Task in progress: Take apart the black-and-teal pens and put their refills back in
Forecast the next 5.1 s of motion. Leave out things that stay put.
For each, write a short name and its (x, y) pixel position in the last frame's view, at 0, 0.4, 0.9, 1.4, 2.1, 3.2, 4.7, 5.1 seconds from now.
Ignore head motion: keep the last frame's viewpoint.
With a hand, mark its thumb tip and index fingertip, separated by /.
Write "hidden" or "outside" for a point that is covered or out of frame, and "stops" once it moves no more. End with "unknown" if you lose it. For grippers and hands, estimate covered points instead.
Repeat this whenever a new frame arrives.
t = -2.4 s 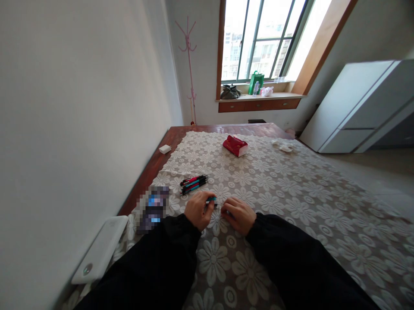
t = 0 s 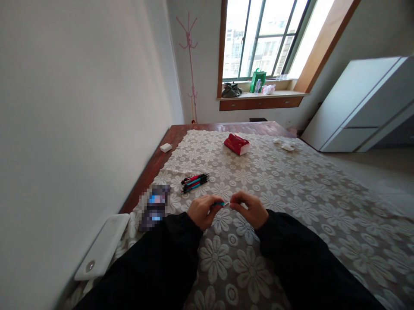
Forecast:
teal pen barrel: (219, 204) (220, 206) (220, 207) (206, 196) (205, 193) (221, 207) stops
thin white pen refill: (227, 203) (227, 203) (227, 203) (227, 203) (234, 196) (239, 199) (232, 206) (232, 207)
left hand: (220, 207)/(223, 203) (222, 209)/(223, 206) (223, 210)/(223, 207) (205, 196)/(207, 194) (206, 195)/(206, 193) (224, 211)/(225, 207) (225, 213)/(229, 208) (225, 214)/(229, 211)
right hand: (230, 204)/(232, 205) (227, 208)/(227, 207) (225, 211)/(226, 209) (233, 204)/(227, 200) (235, 197)/(233, 198) (231, 204)/(231, 203) stops

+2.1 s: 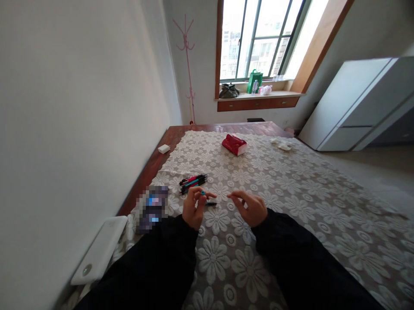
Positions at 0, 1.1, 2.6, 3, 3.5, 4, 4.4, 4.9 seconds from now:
teal pen barrel: (203, 194) (219, 207) stops
thin white pen refill: (232, 196) (236, 199) (230, 206) stops
left hand: (204, 195)/(204, 194) (222, 211)/(223, 207) (223, 213)/(227, 208) (223, 214)/(227, 211) (222, 214)/(226, 211) (222, 214)/(228, 210) (223, 213)/(225, 212) (222, 213)/(223, 210)
right hand: (233, 197)/(231, 198) (229, 204)/(228, 203) (228, 207)/(227, 208) (229, 207)/(228, 210) (228, 209)/(228, 212) (227, 209)/(228, 214) (224, 211)/(228, 215) (223, 211)/(226, 213)

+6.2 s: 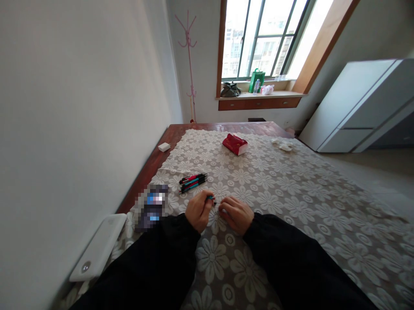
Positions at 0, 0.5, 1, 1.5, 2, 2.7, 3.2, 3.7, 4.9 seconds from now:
black pen grip section: (213, 203) (213, 203) (213, 203) (213, 203) (213, 203) (212, 203) (212, 203) (238, 183) (221, 194)
thin white pen refill: (228, 206) (229, 205) (236, 192) (238, 195) (234, 197) (222, 200) (221, 195) (220, 190) hidden
right hand: (221, 211)/(219, 212) (226, 205)/(225, 207) (235, 194)/(232, 190) (233, 197)/(235, 195) (231, 199)/(231, 197) (225, 206)/(224, 199) (211, 209)/(208, 200) (240, 185)/(241, 180) (223, 196)/(223, 192)

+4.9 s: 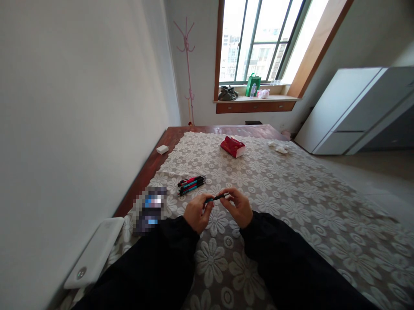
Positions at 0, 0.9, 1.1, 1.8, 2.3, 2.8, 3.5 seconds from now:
teal pen barrel: (210, 200) (212, 206) (212, 204) (212, 203) (211, 205) (211, 208) (210, 204)
black pen grip section: (220, 196) (221, 205) (220, 204) (222, 202) (217, 203) stops
left hand: (212, 203)/(215, 200) (217, 209)/(218, 205) (217, 207)/(216, 205) (214, 203)/(215, 202) (216, 208)/(216, 204) (214, 209)/(215, 210) (210, 205)/(212, 200)
right hand: (222, 198)/(221, 194) (222, 198)/(230, 217) (220, 199)/(225, 214) (218, 205)/(219, 204) (220, 204)/(219, 208) (219, 206)/(224, 216) (221, 202)/(224, 212)

